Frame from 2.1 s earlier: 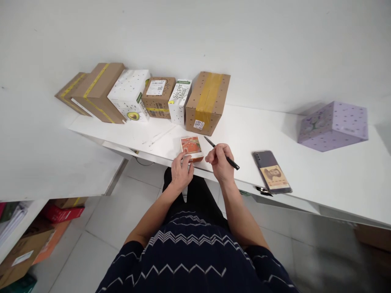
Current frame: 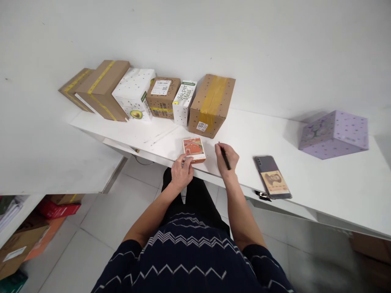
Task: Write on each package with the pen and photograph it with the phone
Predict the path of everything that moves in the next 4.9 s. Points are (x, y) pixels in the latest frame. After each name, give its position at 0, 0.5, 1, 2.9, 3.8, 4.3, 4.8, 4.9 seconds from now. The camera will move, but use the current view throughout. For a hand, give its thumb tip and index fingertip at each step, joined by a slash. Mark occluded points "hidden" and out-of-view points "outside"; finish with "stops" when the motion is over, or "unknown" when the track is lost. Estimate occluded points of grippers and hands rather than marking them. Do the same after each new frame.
black pen: (225, 156) (218, 150) stops
smartphone with tan sticker: (272, 177) (272, 177) (269, 173) (195, 173) (199, 173) (244, 164) (247, 166) (247, 167)
right hand: (219, 145)/(216, 146) (231, 156)/(232, 147) (256, 174)/(273, 170) (202, 165)/(184, 166) (208, 165)/(188, 164) (236, 168)/(247, 159) (221, 164)/(230, 153) (203, 164)/(211, 149)

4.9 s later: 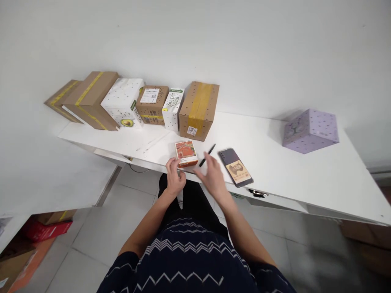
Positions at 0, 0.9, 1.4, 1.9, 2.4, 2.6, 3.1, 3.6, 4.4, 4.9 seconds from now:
small orange printed box: (186, 153) (226, 117) (220, 122) stops
purple dotted box: (310, 131) (310, 131) (313, 126) (226, 142) (179, 156) (179, 157) (176, 155) stops
left hand: (180, 171)/(179, 159) (200, 163)/(200, 161) (201, 161)/(203, 158) (173, 156)/(174, 153) (155, 155)/(160, 151) (160, 153)/(162, 151) (158, 166)/(158, 158) (157, 164)/(160, 165) (165, 169)/(159, 162) (165, 168)/(160, 161)
right hand: (195, 168)/(203, 153) (220, 125)/(229, 118) (297, 128)/(328, 125) (233, 161)/(251, 141) (186, 170)/(191, 145) (191, 168)/(202, 146) (190, 168)/(193, 150) (194, 162)/(192, 157) (193, 166)/(194, 161) (199, 163)/(194, 159)

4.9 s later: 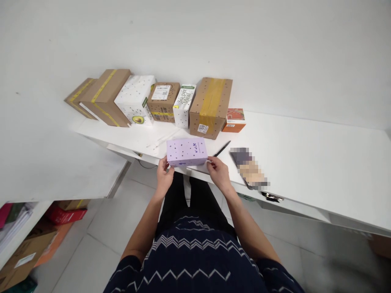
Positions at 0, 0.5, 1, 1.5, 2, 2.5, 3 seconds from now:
black pen: (221, 150) (216, 149) (236, 143) (213, 144) (211, 142) (222, 147) (215, 152)
left hand: (174, 165)/(169, 157) (175, 167)/(176, 157) (196, 160)/(195, 152) stops
right hand: (209, 162)/(204, 157) (222, 150)/(217, 149) (223, 137)/(219, 137) (200, 141)/(198, 143) (199, 140)/(197, 143) (209, 140)/(207, 139) (219, 150)/(216, 142)

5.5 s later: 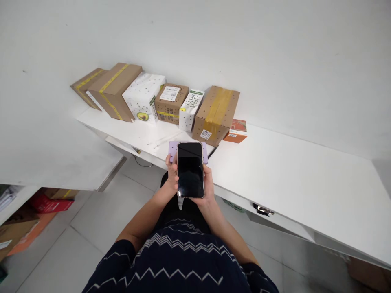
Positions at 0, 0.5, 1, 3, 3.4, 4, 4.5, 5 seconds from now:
small orange printed box: (237, 131) (237, 131) (237, 131) (237, 131) (237, 131) (216, 144) (196, 157) (189, 158)
smartphone with tan sticker: (191, 170) (190, 170) (200, 170) (251, 181) stops
purple dotted box: (188, 152) (188, 152) (188, 152) (321, 158) (325, 155) stops
right hand: (199, 164)/(184, 163) (200, 163)/(183, 164) (211, 164)/(190, 162) (309, 164)/(351, 167) (277, 146)/(307, 141) unknown

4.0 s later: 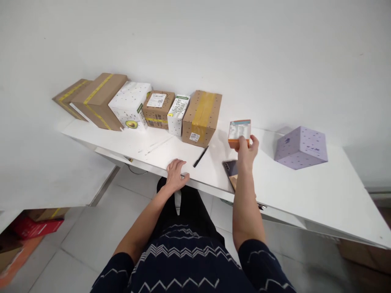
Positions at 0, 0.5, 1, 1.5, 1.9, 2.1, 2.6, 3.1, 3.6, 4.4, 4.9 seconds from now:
small orange printed box: (204, 146) (185, 161) (180, 163) (179, 163) (176, 161) (173, 160) (171, 160) (174, 160) (173, 160) (187, 163) (191, 161)
black pen: (201, 156) (201, 156) (201, 156) (200, 158) (202, 159) (202, 159) (201, 159) (201, 160) (201, 161) (226, 160) (225, 157)
left hand: (186, 174)/(186, 163) (168, 163)/(170, 159) (177, 167)/(171, 162) (176, 168)/(171, 163) (174, 168)/(165, 158) (174, 171)/(165, 156) (172, 172)/(160, 159) (177, 174)/(161, 158) (177, 171)/(162, 159) (188, 177)/(189, 167) (190, 176)/(196, 165)

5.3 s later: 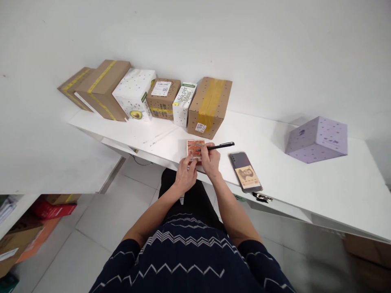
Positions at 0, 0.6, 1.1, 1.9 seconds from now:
black pen: (217, 146) (211, 146) (238, 150) (217, 153)
right hand: (204, 145)/(202, 149) (201, 146)/(199, 149) (224, 145)/(220, 149) (230, 162)/(241, 158)

